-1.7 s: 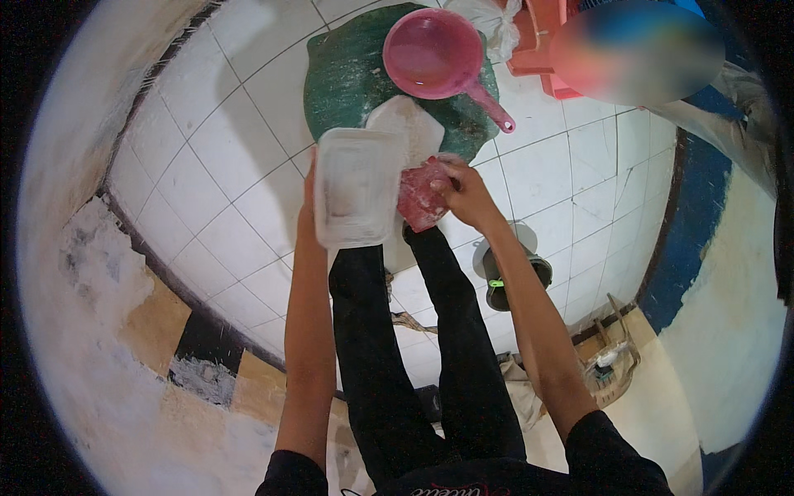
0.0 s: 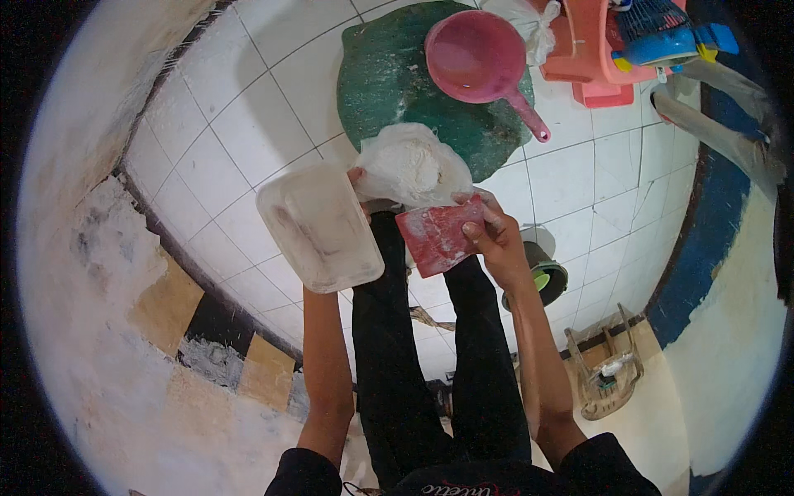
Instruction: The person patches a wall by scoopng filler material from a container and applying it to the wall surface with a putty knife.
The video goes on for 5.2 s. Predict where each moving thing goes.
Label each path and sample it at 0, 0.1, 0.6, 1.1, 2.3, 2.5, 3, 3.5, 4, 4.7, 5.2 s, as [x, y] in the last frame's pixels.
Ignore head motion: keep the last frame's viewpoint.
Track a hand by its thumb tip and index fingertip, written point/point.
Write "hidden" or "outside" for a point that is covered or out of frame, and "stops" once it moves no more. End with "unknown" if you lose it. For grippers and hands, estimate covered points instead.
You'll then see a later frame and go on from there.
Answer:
translucent plastic container: [320, 228] [300, 209] [279, 133] [282, 141] [328, 193] [326, 207] [334, 237] [312, 240] [345, 179] [316, 164] [317, 168]
red plastic putty scraper: [440, 236] [420, 225] [380, 182] [391, 196] [430, 188] [441, 194] [443, 201] [439, 206] [427, 200] [416, 160] [412, 145]
plastic bag of white filler powder: [412, 166] [389, 151] [363, 110] [367, 119] [372, 127] [382, 138] [394, 145] [373, 145] stops
left hand: [309, 191]/[336, 171] [282, 172]/[318, 149] [243, 102]/[288, 80] [247, 113]/[286, 96] [299, 175]/[322, 158] [303, 184]/[323, 166] [317, 215]/[339, 198] [291, 213]/[317, 193] [301, 135]/[336, 142] [269, 155]/[293, 137] [271, 148]/[305, 133]
right hand: [462, 224]/[457, 203] [442, 215]/[436, 193] [400, 178]/[399, 157] [413, 187]/[412, 170] [451, 172]/[441, 160] [460, 184]/[450, 169] [463, 190]/[455, 175] [459, 196]/[453, 178] [446, 186]/[441, 173] [432, 174]/[432, 162] [424, 144]/[432, 144]

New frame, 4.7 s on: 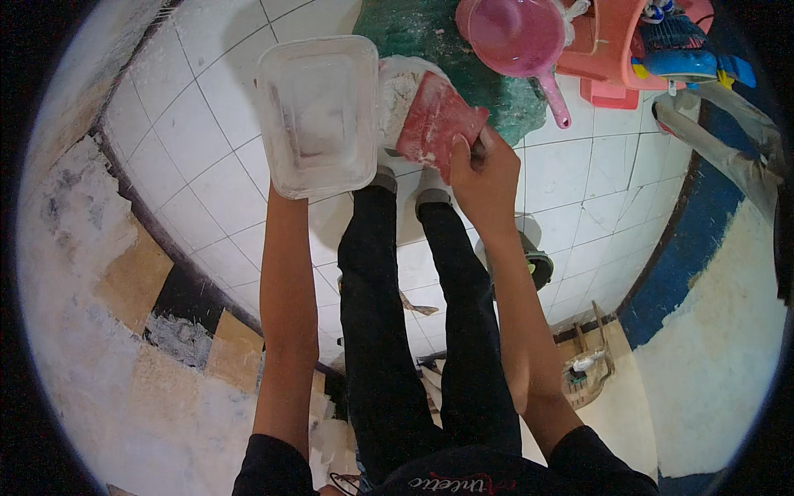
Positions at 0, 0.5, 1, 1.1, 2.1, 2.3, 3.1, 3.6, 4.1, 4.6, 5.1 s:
translucent plastic container: [319, 117] [321, 120] [313, 148] [307, 156] hidden hidden [324, 182] [321, 129] [387, 135] [408, 150] [364, 152]
red plastic putty scraper: [439, 123] [433, 107] [443, 113] [449, 111] [431, 113] [436, 118] [459, 126] [475, 141] [382, 142] [435, 146] [389, 146]
left hand: [268, 99]/[295, 86] [273, 89]/[311, 82] [258, 118]/[296, 109] [255, 133]/[298, 118] unknown
right hand: [456, 139]/[455, 128] [448, 107]/[454, 110] [462, 116]/[462, 116] [467, 116]/[465, 114] [441, 117]/[440, 109] [442, 129]/[443, 119] [469, 137]/[470, 126] [500, 156]/[500, 139] [403, 162]/[417, 160] [452, 169]/[469, 137] [529, 66]/[521, 86]

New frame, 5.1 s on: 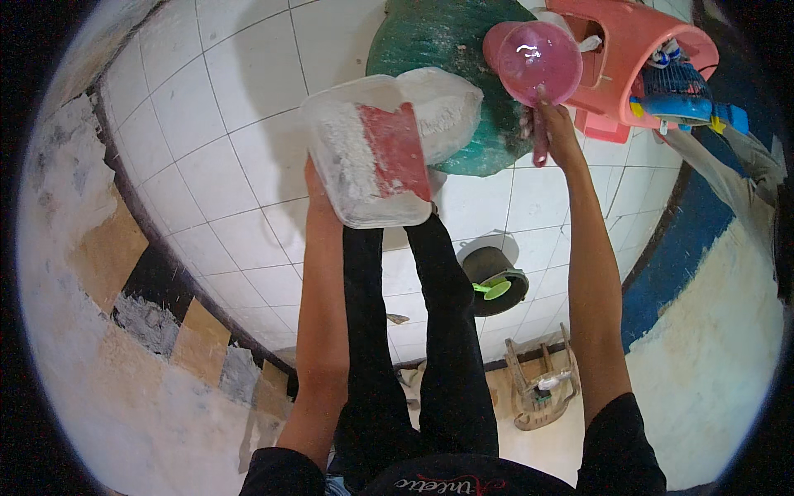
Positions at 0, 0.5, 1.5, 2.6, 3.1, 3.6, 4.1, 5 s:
translucent plastic container: [368, 153] [389, 118] [416, 101] [426, 127] [399, 125] [355, 152] [316, 186] hidden
red plastic putty scraper: [395, 150] [415, 108] [444, 88] [449, 120] [428, 118] [376, 144] [338, 172] hidden
pink water dipper: [537, 63] [566, 109] [567, 135] [566, 98] [569, 85] [533, 75] [529, 70] [545, 70]
left hand: [309, 140]/[338, 127] [315, 111]/[356, 86] [333, 96]/[380, 70] [344, 115]/[392, 90] [318, 121]/[364, 92] [275, 154]/[314, 123] [236, 199]/[270, 158] unknown
right hand: [538, 92]/[527, 110] [542, 154]/[536, 188] [516, 195]/[517, 202] [525, 165]/[526, 196] [590, 139]/[557, 173] [547, 101]/[526, 124] [553, 108]/[528, 125] unknown

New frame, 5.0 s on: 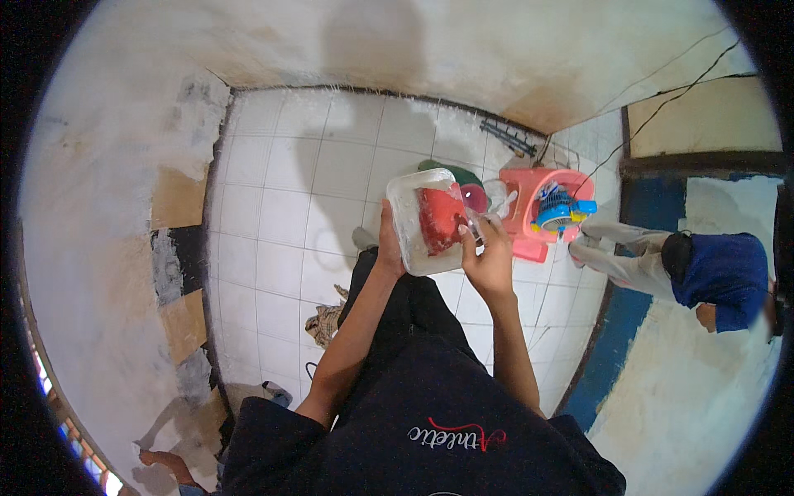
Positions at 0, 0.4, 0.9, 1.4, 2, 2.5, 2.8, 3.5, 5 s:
translucent plastic container: [427, 221] [404, 215] [333, 184] [268, 163] [243, 144] [256, 101] [252, 84] [229, 59] [200, 61]
red plastic putty scraper: [440, 218] [405, 219] [319, 178] [233, 164] [226, 129] [247, 92] [246, 67] [221, 38] [185, 37]
left hand: [383, 198]/[419, 189] [351, 197]/[407, 182] [284, 161]/[337, 145] [229, 147]/[271, 131] [206, 136]/[245, 113] [219, 95]/[258, 80] [213, 81]/[253, 65] [197, 57]/[234, 43] [182, 57]/[209, 46]
right hand: [466, 231]/[468, 215] [423, 222]/[430, 210] [333, 172]/[341, 162] [241, 162]/[248, 150] [232, 119]/[241, 113] [255, 81]/[260, 75] [257, 53]/[262, 50] [227, 30]/[235, 24] [188, 31]/[194, 25]

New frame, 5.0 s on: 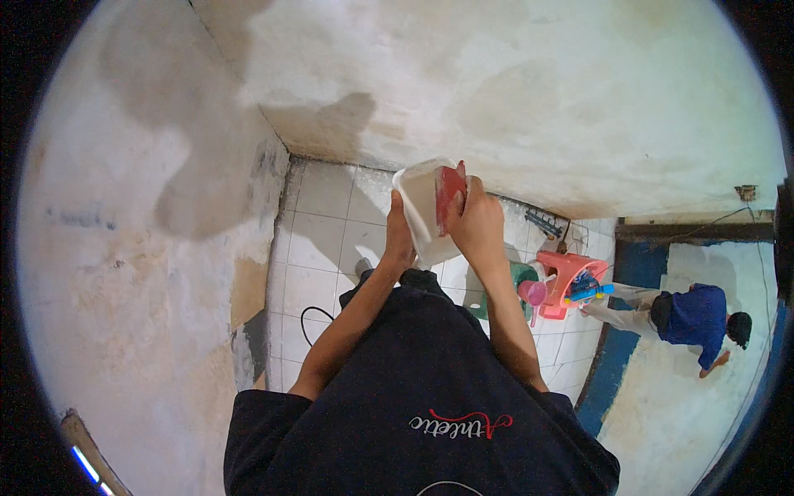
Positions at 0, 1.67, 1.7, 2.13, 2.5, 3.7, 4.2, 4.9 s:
red plastic putty scraper: [449, 196] [423, 213] [425, 213] [444, 213] [432, 215] [436, 216] [431, 221] [426, 221]
right hand: [460, 194]/[467, 187] [439, 213]/[443, 206] [441, 213]/[445, 206] [460, 214]/[464, 207] [447, 215]/[450, 207] [451, 217]/[455, 208] [444, 219]/[449, 211] [439, 219]/[444, 210]

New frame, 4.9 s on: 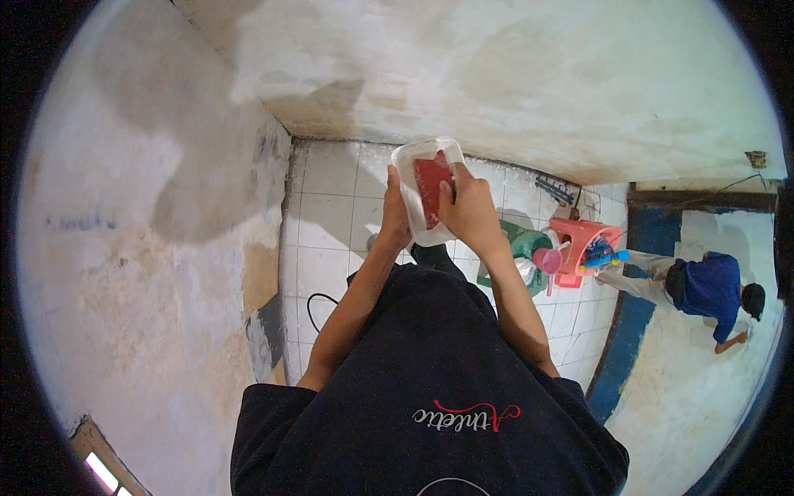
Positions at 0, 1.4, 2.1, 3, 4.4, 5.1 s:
red plastic putty scraper: [432, 186] [438, 186] [461, 183] [448, 179] [444, 190] [444, 186]
right hand: [445, 182]/[450, 173] [452, 184]/[457, 175] [480, 184]/[486, 176] [467, 173]/[471, 169] [459, 185]/[464, 182] [457, 182]/[462, 178]

